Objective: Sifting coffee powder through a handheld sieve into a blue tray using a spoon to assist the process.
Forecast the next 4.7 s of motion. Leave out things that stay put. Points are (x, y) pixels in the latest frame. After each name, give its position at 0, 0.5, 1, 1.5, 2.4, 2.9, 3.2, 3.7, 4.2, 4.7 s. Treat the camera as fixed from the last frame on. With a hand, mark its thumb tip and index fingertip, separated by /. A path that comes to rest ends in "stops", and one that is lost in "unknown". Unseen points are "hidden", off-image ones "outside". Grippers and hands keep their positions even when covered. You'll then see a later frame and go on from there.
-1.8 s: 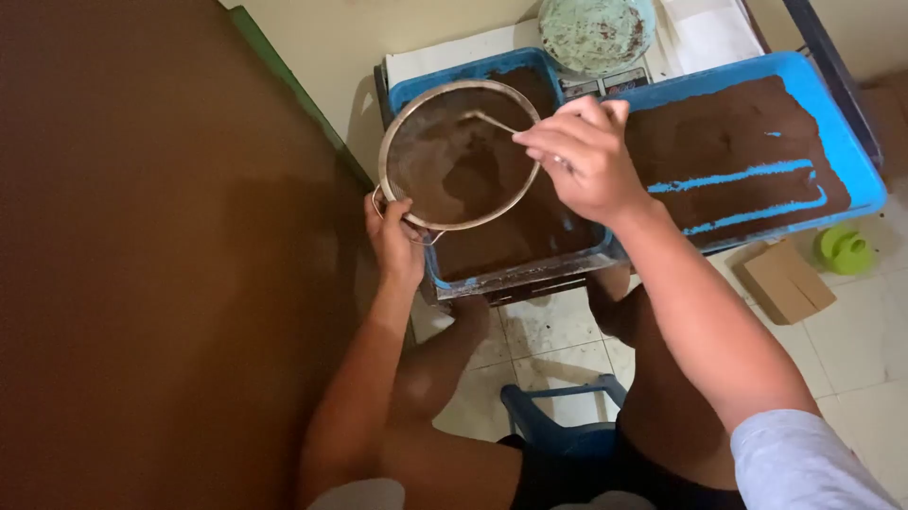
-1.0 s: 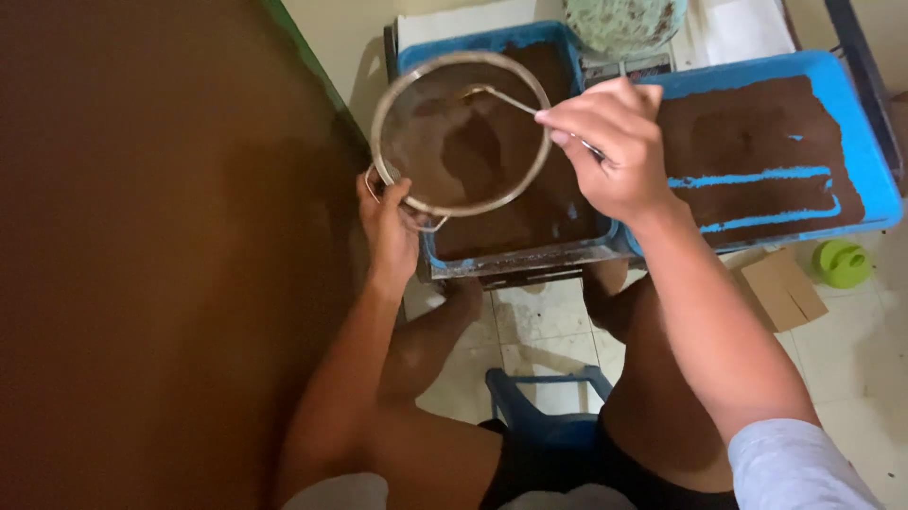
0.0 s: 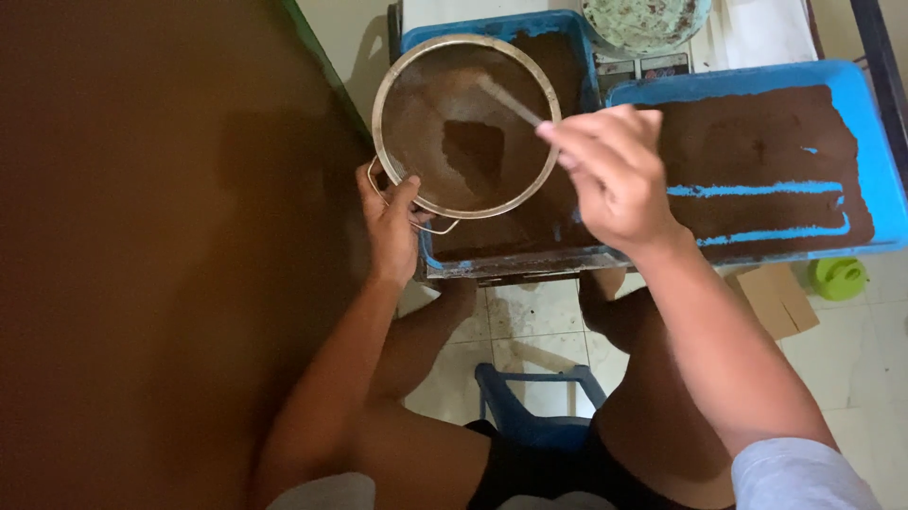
round metal mesh sieve: (465, 126) (469, 131) (466, 131) (466, 134) (485, 141) (491, 151) (503, 157) (481, 150) (478, 144) (478, 141)
metal spoon: (525, 113) (527, 114) (534, 119) (530, 123) (518, 125) (513, 145) (554, 102) (504, 170) (562, 106) (550, 115)
left hand: (410, 179)/(384, 165) (409, 183)/(385, 168) (407, 183)/(383, 168) (409, 183)/(387, 170) (420, 185)/(396, 166) (424, 191)/(401, 172) (434, 195)/(413, 173) (417, 187)/(394, 170) stops
right hand: (568, 150)/(540, 133) (566, 153)/(543, 137) (577, 141)/(553, 135) (568, 140)/(545, 139) (547, 155)/(531, 146) (536, 168)/(528, 158) (577, 130)/(560, 111) (533, 184)/(523, 181) (586, 129)/(574, 113) (564, 141)/(552, 126)

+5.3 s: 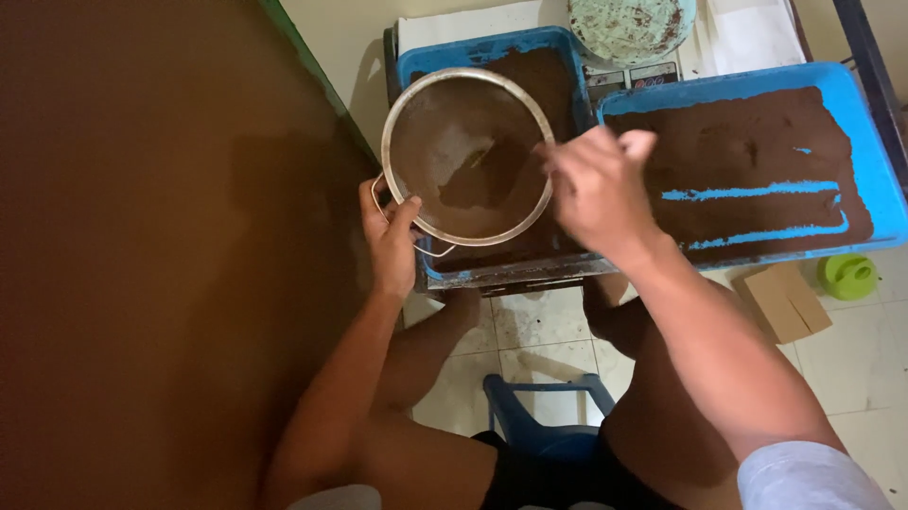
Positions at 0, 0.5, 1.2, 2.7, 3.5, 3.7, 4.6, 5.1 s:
metal spoon: (533, 146) (523, 154) (537, 118) (515, 133) (513, 144) (538, 115) (521, 144) (554, 104)
right hand: (557, 164)/(544, 163) (550, 164)/(538, 161) (563, 143)/(547, 128) (547, 151)/(531, 145) (542, 160)/(526, 147) (578, 142)/(553, 126) (546, 159)/(531, 153) (596, 134)/(578, 122)

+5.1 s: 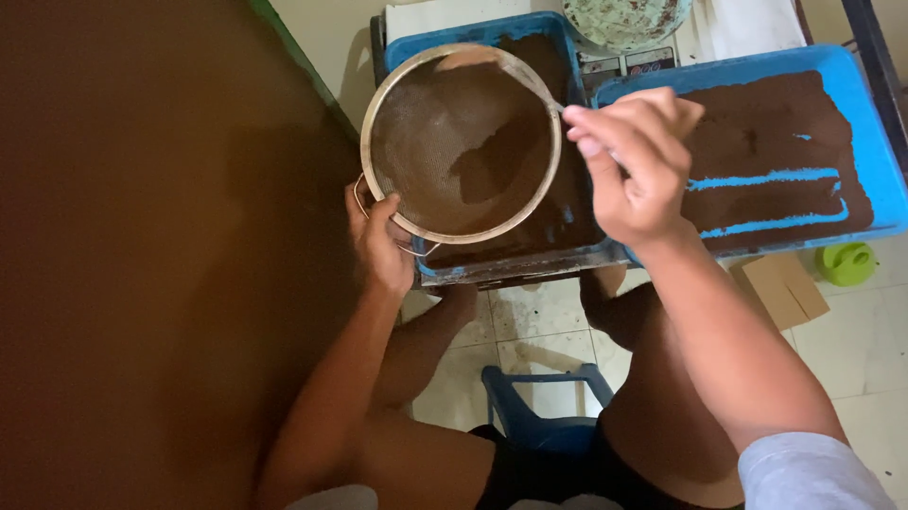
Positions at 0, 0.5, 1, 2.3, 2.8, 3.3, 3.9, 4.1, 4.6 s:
round metal mesh sieve: (461, 143) (463, 143) (467, 146) (466, 146) (460, 145) (484, 159) (497, 169) (485, 161) (479, 155)
metal spoon: (545, 96) (538, 105) (531, 111) (538, 106) (555, 129) (569, 148) (580, 108) (593, 118) (569, 112)
left hand: (393, 200)/(378, 179) (395, 198)/(379, 180) (398, 200)/(383, 181) (399, 200)/(384, 181) (394, 198)/(381, 183) (411, 203)/(396, 187) (418, 206)/(405, 186) (410, 202)/(396, 189) (407, 198)/(396, 185)
right hand: (589, 128)/(570, 115) (577, 128)/(559, 120) (569, 131)/(548, 126) (575, 126)/(554, 124) (584, 131)/(573, 135) (595, 133)/(588, 139) (628, 95)/(611, 98) (640, 92)/(635, 125) (619, 104)/(597, 105)

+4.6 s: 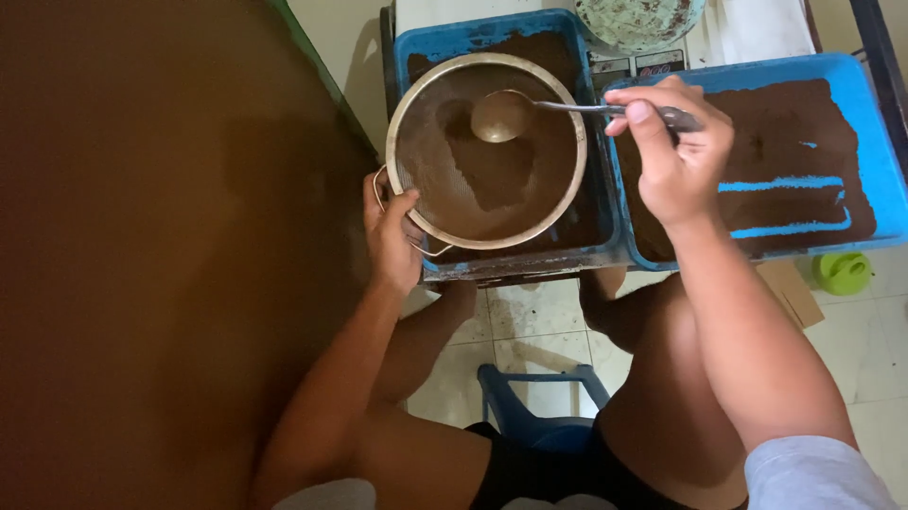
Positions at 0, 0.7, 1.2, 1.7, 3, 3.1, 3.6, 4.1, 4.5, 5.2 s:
round metal mesh sieve: (487, 150) (484, 150) (483, 151) (476, 149) (444, 121) (447, 126) (423, 115) stops
metal spoon: (582, 109) (547, 138) (543, 118) (532, 133) (512, 127) (506, 138) (653, 77) (533, 171) (530, 162) (584, 109)
left hand: (412, 191)/(401, 177) (412, 193)/(399, 182) (410, 195)/(397, 184) (406, 193)/(389, 177) (379, 182)/(363, 167) (380, 182)/(365, 167) (364, 178)/(345, 160) (357, 189)/(343, 181) (356, 176)/(338, 168) (360, 180)/(344, 161)
right hand: (633, 102)/(610, 102) (569, 134)/(561, 131) (576, 129)/(561, 125) (561, 138)/(550, 136) (559, 144)/(531, 140) (545, 150)/(520, 149) (691, 73)/(686, 79) (537, 172)/(524, 171) (539, 165)/(531, 161) (618, 100)/(605, 101)

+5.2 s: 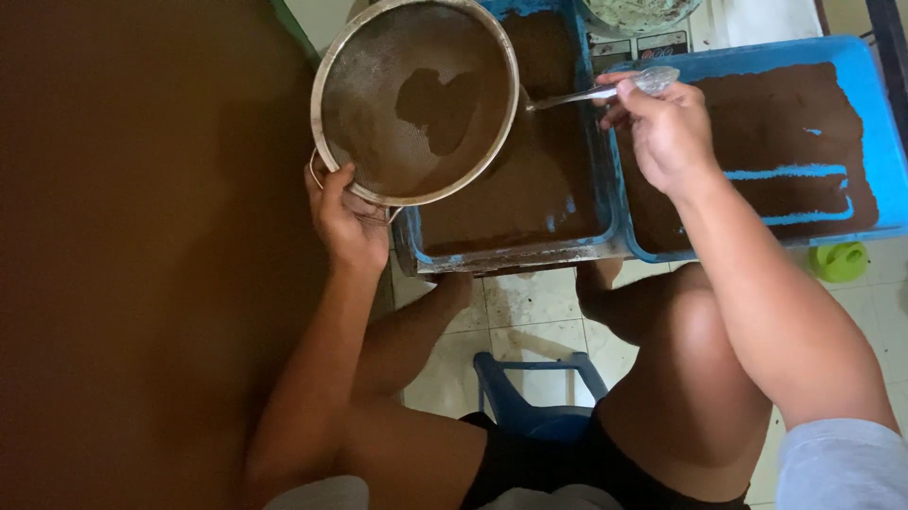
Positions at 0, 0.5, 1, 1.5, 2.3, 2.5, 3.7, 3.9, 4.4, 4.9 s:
round metal mesh sieve: (414, 99) (416, 99) (417, 100) (416, 104) (413, 100) (417, 100) (450, 118) (446, 121) (452, 126) (459, 126)
metal spoon: (585, 95) (548, 158) (582, 102) (516, 188) (584, 89) (595, 77) (620, 66) (634, 66) (644, 45) (591, 81)
left hand: (350, 170)/(333, 150) (347, 167)/(330, 155) (348, 167)/(329, 155) (348, 168)/(329, 158) (349, 169)/(331, 145) (353, 171)/(335, 149) (379, 173)/(365, 156) (378, 173)/(364, 152) (385, 173)/(369, 158) (388, 175)/(376, 158)
right hand: (620, 86)/(606, 87) (565, 143)/(556, 148) (601, 95)/(590, 99) (533, 176)/(527, 186) (617, 75)/(612, 78) (639, 66)/(631, 65) (662, 53)/(650, 73) (672, 54)/(658, 57) (713, 40)/(707, 66) (634, 71)/(636, 79)

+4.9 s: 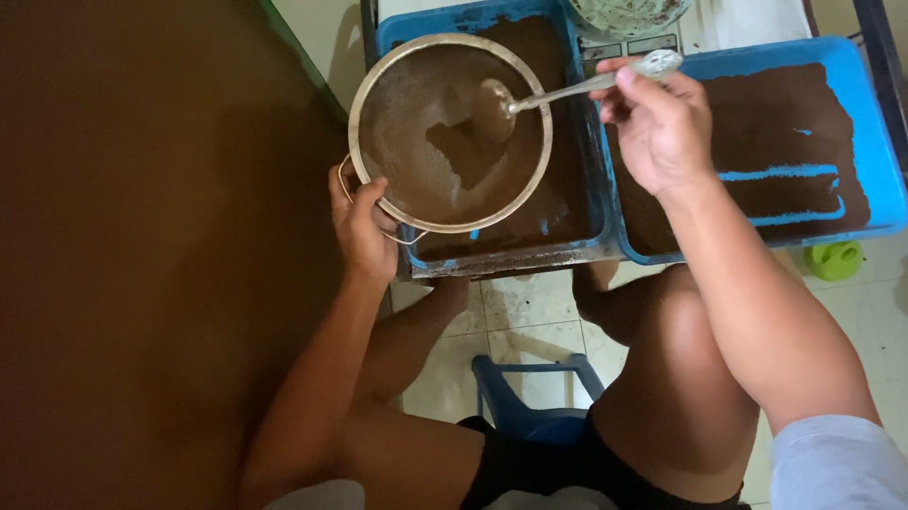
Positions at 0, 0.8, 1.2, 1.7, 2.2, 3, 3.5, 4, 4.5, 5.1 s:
round metal mesh sieve: (450, 133) (457, 140) (464, 141) (466, 147) (480, 158) (477, 149) (473, 149) (461, 139) (453, 133) (454, 132)
metal spoon: (579, 88) (534, 135) (513, 169) (518, 151) (535, 139) (569, 86) (559, 104) (580, 82) (533, 133) (546, 105)
left hand: (380, 182)/(368, 165) (389, 192)/(368, 175) (388, 187)/(370, 170) (392, 188)/(374, 174) (401, 189)/(383, 171) (398, 188)/(387, 175) (399, 189)/(385, 173) (388, 185)/(376, 174) (382, 187)/(361, 171) (384, 186)/(368, 167)
right hand: (621, 78)/(623, 86) (544, 126)/(534, 130) (521, 159)/(515, 166) (524, 149)/(519, 153) (550, 120)/(539, 130) (631, 62)/(620, 59) (595, 82)/(587, 84) (633, 53)/(622, 57) (545, 121)/(527, 128) (589, 89)/(563, 90)

